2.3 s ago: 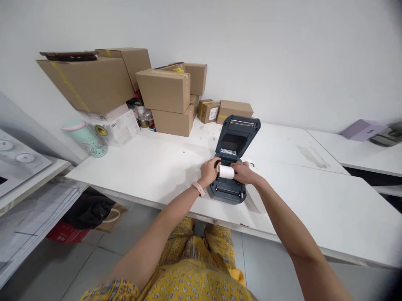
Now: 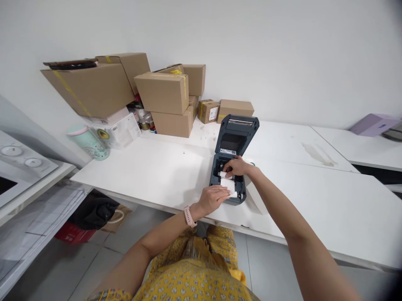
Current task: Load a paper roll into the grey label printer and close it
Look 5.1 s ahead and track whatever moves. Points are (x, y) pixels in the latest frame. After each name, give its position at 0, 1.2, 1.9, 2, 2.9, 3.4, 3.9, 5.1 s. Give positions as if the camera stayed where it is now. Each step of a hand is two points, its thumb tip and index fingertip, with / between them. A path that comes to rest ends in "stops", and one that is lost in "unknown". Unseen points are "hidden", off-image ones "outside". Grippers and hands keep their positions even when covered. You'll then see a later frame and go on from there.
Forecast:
grey label printer: (231, 161) (231, 158) (230, 171) (231, 173) (230, 175) (228, 176) (229, 176) (230, 164)
left hand: (230, 196)/(233, 196) (231, 196)/(234, 195) (226, 202)/(229, 204) (225, 204)/(228, 205) (226, 202)/(227, 187) (229, 201)/(231, 208) (226, 203)/(225, 211) (211, 163)/(212, 158)
right hand: (226, 177)/(224, 174) (235, 124)/(233, 112) (239, 172)/(232, 159) (240, 185)/(233, 172) (240, 188)/(249, 178) (246, 196)/(239, 184) (239, 192)/(233, 182) (266, 141)/(265, 134)

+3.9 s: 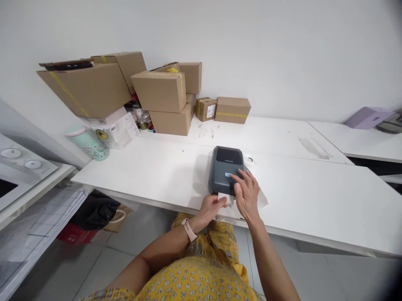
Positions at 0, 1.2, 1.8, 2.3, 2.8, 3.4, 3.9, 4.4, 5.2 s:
grey label printer: (227, 171) (228, 159) (229, 167) (229, 159) (229, 156) stops
small white paper roll: hidden (226, 168) (227, 172) (226, 168) (226, 168) (225, 171) (272, 178) (266, 185) (263, 182)
left hand: (225, 197)/(224, 205) (209, 159)/(211, 154) (223, 163)/(215, 154) (222, 168)/(219, 154) (220, 168)/(218, 154) (216, 170)/(219, 157) (216, 169)/(219, 154) stops
right hand: (237, 185)/(231, 177) (261, 136)/(261, 129) (227, 170)/(224, 172) (225, 141)/(221, 140) (225, 150)/(220, 150) (229, 171)/(227, 172) (266, 181)/(262, 173) (262, 185)/(263, 181) (246, 168)/(247, 157)

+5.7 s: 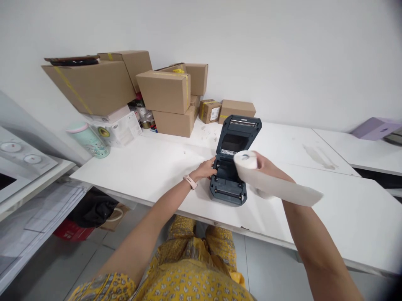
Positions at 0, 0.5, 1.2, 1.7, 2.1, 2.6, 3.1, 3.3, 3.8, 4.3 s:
grey label printer: (231, 160) (231, 162) (232, 162) (231, 161) (230, 171) (231, 176) stops
large white paper roll: (246, 165) (227, 172) (228, 173) (229, 173) (229, 172) hidden hidden hidden hidden hidden
left hand: (218, 174)/(222, 158) (218, 173)/(219, 157) (216, 171)/(217, 160) (226, 209)/(233, 208) (229, 210)/(233, 213) (223, 180)/(211, 168) (223, 182)/(218, 173) (223, 183)/(217, 173) (221, 206)/(216, 201) (233, 205)/(230, 212)
right hand: (246, 172)/(243, 156) (224, 177)/(221, 166) (229, 167)/(228, 161) (258, 118)/(256, 111) (257, 166)/(250, 154) (246, 192)/(249, 183) (243, 188)/(243, 180) (241, 188)/(244, 181) (245, 195)/(243, 181) (247, 198)/(240, 186)

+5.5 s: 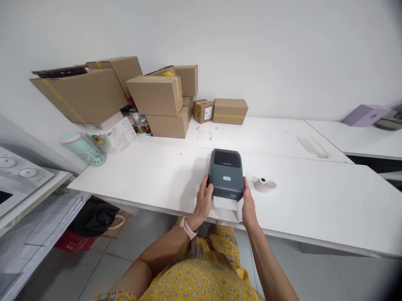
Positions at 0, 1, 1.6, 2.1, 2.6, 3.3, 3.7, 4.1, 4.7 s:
grey label printer: (226, 174) (225, 159) stops
small white paper roll: (262, 184) (262, 184) (262, 184) (262, 184) (262, 184) (262, 184) (261, 182) (227, 173) (224, 172)
large white paper roll: hidden (224, 169) (223, 168) (230, 166) (256, 165) (246, 166) stops
left hand: (211, 182)/(208, 173) (211, 169)/(211, 163) (211, 172)/(211, 165) (212, 172)/(214, 169) (211, 172)/(214, 169) (211, 171)/(213, 168) (211, 171)/(213, 169) (211, 171)/(213, 168) (217, 170)/(212, 165)
right hand: (248, 188)/(246, 177) (246, 110)/(244, 112) (223, 174)/(218, 161) (236, 174)/(225, 155) (257, 171)/(250, 156) (266, 179)/(259, 176) (264, 185)/(256, 181) (229, 172)/(225, 172) (227, 172)/(222, 174)

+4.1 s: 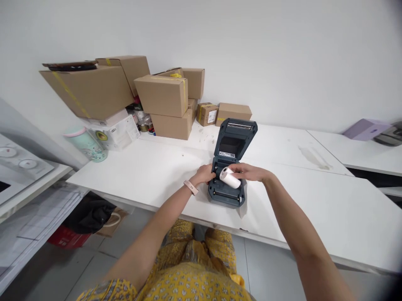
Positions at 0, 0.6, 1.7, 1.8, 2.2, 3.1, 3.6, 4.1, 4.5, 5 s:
grey label printer: (229, 163) (229, 163) (230, 164) (230, 164) (230, 164) (228, 173) (228, 178) stops
left hand: (213, 175)/(215, 172) (219, 174)/(214, 169) (230, 196)/(228, 198) (230, 198)/(229, 200) (229, 202)/(230, 203) (223, 207)/(227, 209) (225, 206)/(229, 198) (224, 202)/(228, 193) (212, 199)/(216, 209) (231, 210)/(228, 215)
right hand: (232, 177)/(228, 176) (229, 177)/(224, 178) (226, 181)/(221, 176) (225, 181)/(221, 176) (224, 181)/(222, 177) (257, 148)/(246, 145) (237, 195)/(233, 185) (238, 196)/(234, 185) (250, 198)/(240, 186) (247, 202)/(239, 189)

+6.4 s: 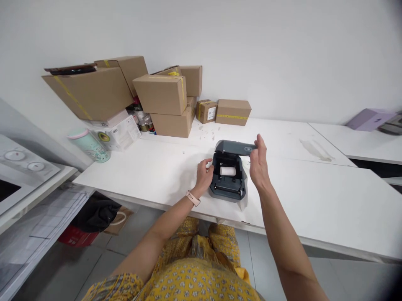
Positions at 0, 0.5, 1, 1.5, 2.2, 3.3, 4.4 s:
grey label printer: (228, 169) (230, 159) stops
small white paper roll: (228, 171) (228, 171) (228, 171) (228, 174) (264, 181) (260, 183) hidden
large white paper roll: (249, 166) (249, 166) (249, 166) (249, 166) (249, 166) (264, 160) (227, 168)
left hand: (211, 165)/(212, 160) (220, 166)/(215, 159) (219, 169)/(214, 159) (213, 169)/(213, 157) stops
right hand: (253, 151)/(257, 134) (250, 111)/(253, 107) (228, 166)/(225, 168) (227, 171)/(221, 171) (262, 182)/(261, 176) (261, 158)/(264, 147) (220, 167)/(220, 161)

